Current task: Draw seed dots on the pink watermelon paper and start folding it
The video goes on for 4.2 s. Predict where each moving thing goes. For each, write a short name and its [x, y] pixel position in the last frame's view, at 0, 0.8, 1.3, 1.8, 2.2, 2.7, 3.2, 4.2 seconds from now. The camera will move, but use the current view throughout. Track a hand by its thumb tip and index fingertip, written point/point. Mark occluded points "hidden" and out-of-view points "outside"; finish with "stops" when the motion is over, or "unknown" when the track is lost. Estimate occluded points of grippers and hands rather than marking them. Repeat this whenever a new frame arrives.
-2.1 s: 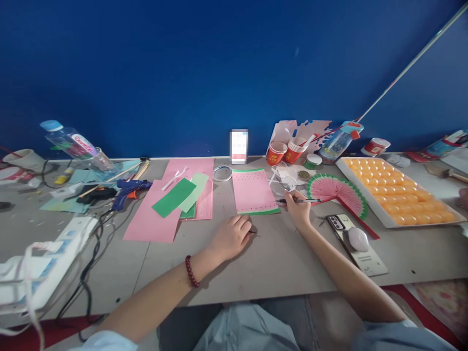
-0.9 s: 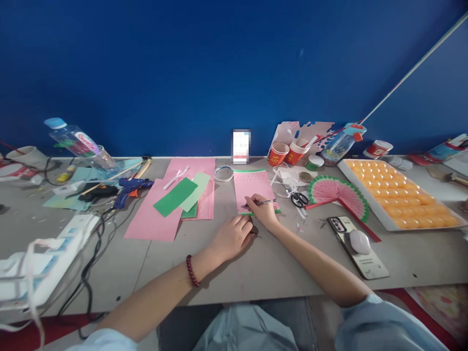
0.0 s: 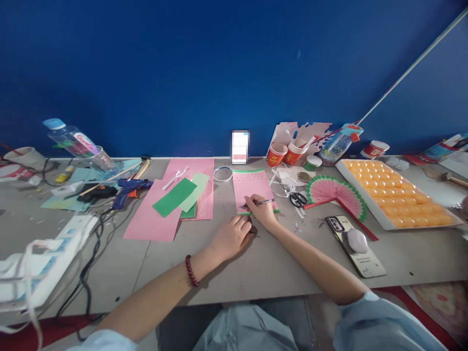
black pen: [259, 203] [263, 201] [263, 201] [265, 199] [268, 202] [269, 202] [269, 202] [274, 201]
right hand: [246, 197]/[251, 207] [250, 195]/[254, 206] [251, 195]/[254, 206] [253, 191]/[257, 203] [252, 196]/[260, 205] [253, 197]/[260, 207] [254, 196]/[261, 207] [259, 194]/[265, 206]

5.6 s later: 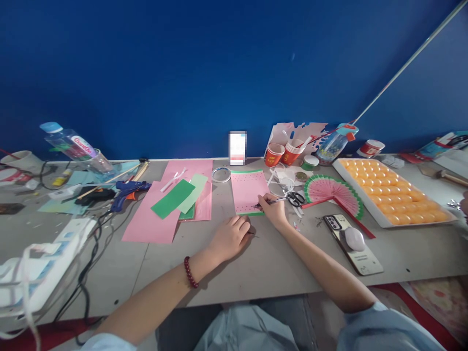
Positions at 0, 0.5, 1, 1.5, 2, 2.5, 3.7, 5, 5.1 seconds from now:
black pen: [272, 202] [276, 200] [276, 200] [276, 200] [276, 200] [278, 198] [279, 199] [284, 196] [284, 196]
right hand: [258, 196]/[264, 207] [262, 194]/[268, 204] [262, 195]/[267, 205] [263, 195]/[267, 205] [263, 195]/[268, 205] [263, 192]/[267, 202] [265, 194]/[271, 204] [272, 194]/[276, 202] [272, 194]/[277, 202]

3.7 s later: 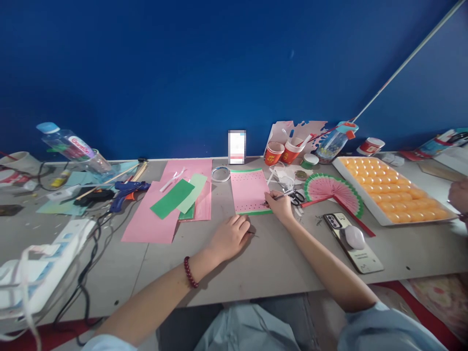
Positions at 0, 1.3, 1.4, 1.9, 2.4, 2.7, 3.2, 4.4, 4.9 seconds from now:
black pen: [279, 198] [284, 195] [284, 195] [286, 194] [286, 194] [286, 194] [289, 194] [255, 201] [255, 201]
right hand: [265, 194]/[271, 203] [272, 193]/[276, 201] [272, 193]/[276, 201] [274, 190]/[278, 199] [274, 192]/[279, 200] [275, 192]/[280, 200] [277, 186]/[278, 198] [246, 204]/[242, 205] [246, 204]/[242, 206]

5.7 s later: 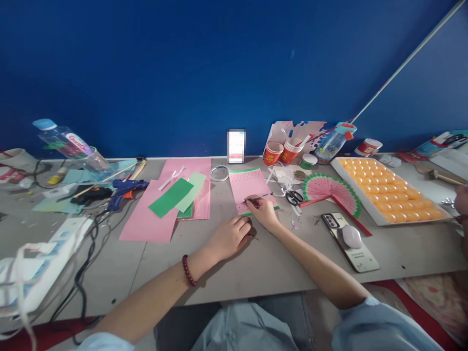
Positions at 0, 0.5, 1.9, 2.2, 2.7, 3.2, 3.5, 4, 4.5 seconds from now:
right hand: [249, 202]/[245, 202] [249, 202]/[245, 202] [253, 201]/[249, 202] [253, 201]/[250, 202] [254, 201]/[250, 202] [258, 199]/[254, 200] stops

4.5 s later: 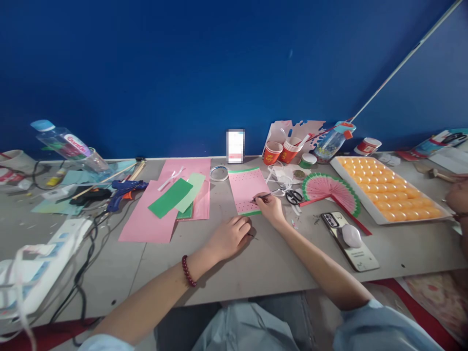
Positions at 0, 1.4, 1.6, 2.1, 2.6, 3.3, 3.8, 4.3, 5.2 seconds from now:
black pen: [265, 196] [270, 194] [270, 194] [271, 194] [273, 193] [275, 192] stops
right hand: [258, 199]/[254, 201] [263, 197]/[259, 198] [262, 197]/[259, 198] [263, 197]/[259, 199] [265, 196]/[261, 197] [267, 195]/[263, 196] [266, 195]/[263, 197] [266, 195]/[263, 197] [269, 194]/[267, 195]

